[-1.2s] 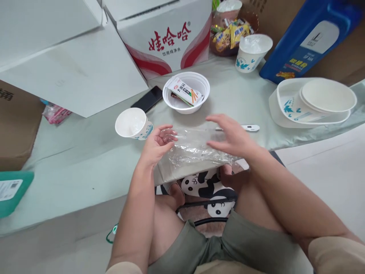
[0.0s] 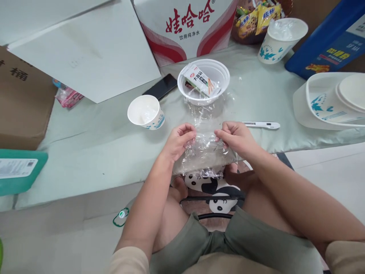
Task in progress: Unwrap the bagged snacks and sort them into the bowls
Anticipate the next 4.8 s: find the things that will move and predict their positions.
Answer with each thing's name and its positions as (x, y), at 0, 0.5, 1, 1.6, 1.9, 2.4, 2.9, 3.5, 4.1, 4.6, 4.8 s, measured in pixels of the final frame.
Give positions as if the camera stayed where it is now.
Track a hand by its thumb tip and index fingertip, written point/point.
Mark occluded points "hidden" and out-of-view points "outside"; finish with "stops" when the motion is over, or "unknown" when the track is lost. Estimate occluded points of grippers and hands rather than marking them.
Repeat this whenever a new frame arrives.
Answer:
clear plastic wrap: (205, 139) (202, 139) (205, 137) (205, 139) (205, 138) (202, 136) (210, 132) (214, 127) (222, 124) (207, 135) (205, 136)
left hand: (199, 132)/(194, 132) (195, 124)/(193, 131) (190, 123)/(185, 128) (198, 129)/(197, 136) (195, 128)/(191, 135) (191, 123)/(187, 132) (193, 124)/(193, 128) (190, 124)/(189, 127) (183, 123)/(178, 129) (203, 127)/(199, 123) (197, 123)/(192, 126)
right hand: (211, 131)/(231, 138) (207, 135)/(229, 139) (212, 133)/(233, 137) (213, 131)/(234, 138) (213, 129)/(233, 137) (215, 128)/(233, 136) (218, 124)/(238, 133) (226, 119)/(245, 129) (232, 116)/(251, 126) (211, 134)/(231, 137) (211, 134)/(230, 137)

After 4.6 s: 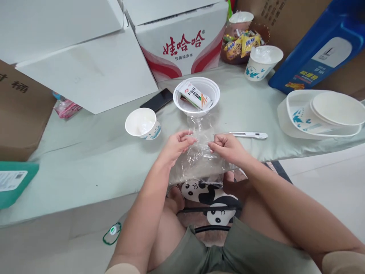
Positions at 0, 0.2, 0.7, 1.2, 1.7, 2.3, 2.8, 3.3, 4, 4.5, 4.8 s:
clear plastic wrap: (201, 146) (199, 147) (207, 142) (201, 148) (203, 146) (202, 152) (201, 139) (200, 141) (200, 145) (198, 150) (197, 143)
left hand: (197, 139)/(194, 135) (192, 135)/(187, 137) (189, 136)/(190, 134) (194, 140)/(189, 139) (185, 133)/(185, 132) (185, 143)/(185, 142) (191, 147)/(184, 128) (195, 146)/(191, 140) (182, 132)/(186, 138) (193, 147)/(190, 135) (176, 134)/(171, 130)
right hand: (205, 145)/(223, 148) (204, 145)/(223, 148) (212, 141)/(230, 146) (211, 141)/(215, 140) (214, 135)/(217, 136) (220, 139)/(221, 139) (214, 135)/(215, 120) (213, 138)/(214, 123) (217, 138)/(215, 146) (205, 154)/(206, 152) (210, 149)/(212, 152)

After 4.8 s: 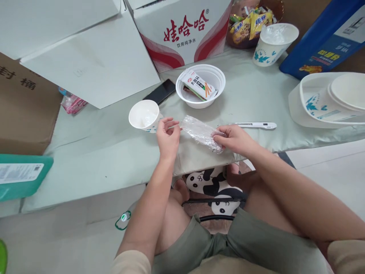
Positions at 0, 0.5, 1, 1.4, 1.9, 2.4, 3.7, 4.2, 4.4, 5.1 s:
clear plastic wrap: (201, 133) (205, 134) (207, 139) (207, 138) (206, 140) (204, 136) (202, 136) (138, 108) (148, 115) (158, 114)
left hand: (179, 125)/(174, 121) (206, 139)/(205, 124) (206, 134)/(206, 132) (201, 128)/(201, 132) (207, 136)/(203, 131) (205, 133)/(203, 127) (204, 140)/(200, 134) (136, 113)/(132, 105) (146, 119)/(145, 111) (125, 113)/(125, 110)
right hand: (214, 140)/(216, 142) (208, 140)/(202, 137) (208, 135)/(213, 133) (210, 132)/(218, 133) (203, 137)/(213, 138) (208, 132)/(218, 134) (207, 141)/(203, 134) (211, 140)/(204, 134) (210, 139)/(205, 133) (235, 125)/(229, 118)

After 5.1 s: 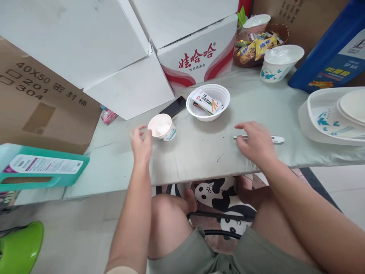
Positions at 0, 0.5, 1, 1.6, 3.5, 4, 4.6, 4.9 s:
pink snack packets: (109, 116) (109, 116) (109, 116) (109, 116) hidden (210, 139) (220, 152) (209, 146)
clear plastic wrap: (109, 116) (109, 116) (109, 116) (109, 116) hidden (210, 139) (220, 152) (210, 148)
white utility knife: (273, 139) (273, 139) (273, 139) (273, 139) (273, 139) (273, 139) (273, 139) (248, 138)
left hand: (144, 125)/(145, 122) (166, 139)/(161, 137) (148, 138)/(145, 139) (116, 153)/(115, 150) unknown
right hand: (238, 138)/(233, 131) (237, 144)/(229, 133) (194, 161)/(183, 158) (118, 143)/(111, 142) (211, 160)/(203, 154) (216, 135)/(218, 122) (218, 140)/(215, 141) (249, 138)/(242, 130)

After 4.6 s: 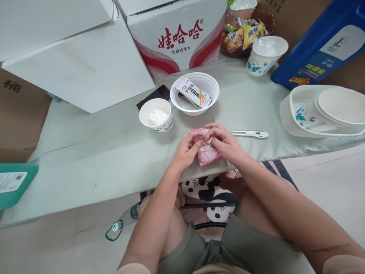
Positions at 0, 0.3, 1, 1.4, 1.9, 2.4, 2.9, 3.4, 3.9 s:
pink snack packets: (208, 148) (196, 142) (197, 135) (195, 130) (184, 128) (202, 137) (195, 140) (197, 142) (193, 140)
clear plastic wrap: (208, 148) (197, 144) (197, 135) (196, 132) (184, 128) (202, 137) (192, 139) (194, 142) (190, 140)
white utility knife: (249, 134) (237, 134) (222, 129) (222, 131) (210, 138) (241, 121) (251, 131) stops
left hand: (205, 140)/(205, 135) (197, 137)/(197, 131) (207, 147)/(209, 135) (204, 140)/(202, 128) (194, 134)/(183, 126) (205, 142)/(193, 129) (184, 133)/(182, 127) (188, 135)/(187, 133) (181, 133)/(183, 131)
right hand: (209, 138)/(206, 139) (239, 134)/(232, 126) (212, 135)/(217, 134) (222, 135)/(217, 141) (214, 144)/(211, 152) (244, 127)/(240, 123) (212, 144)/(200, 132) (216, 142)/(204, 139) (214, 139)/(208, 144)

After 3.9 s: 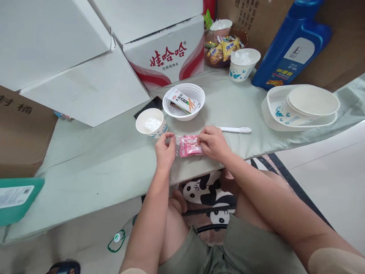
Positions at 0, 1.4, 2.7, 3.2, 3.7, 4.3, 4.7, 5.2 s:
pink snack packets: (190, 145) (193, 146) (185, 154) (202, 138) (192, 122) (180, 103) stops
clear plastic wrap: (187, 145) (192, 146) (187, 165) (183, 162) (195, 159) (190, 161) (193, 156) (191, 158)
left hand: (174, 138)/(175, 136) (180, 150)/(181, 150) (157, 142)/(160, 143) (159, 138)/(163, 139) (167, 137)/(165, 142) (161, 136)/(159, 141) (168, 144)/(166, 141) (163, 140)/(165, 149)
right hand: (203, 141)/(199, 146) (210, 146)/(214, 149) (188, 162)/(177, 142) (196, 151)/(194, 125) unknown

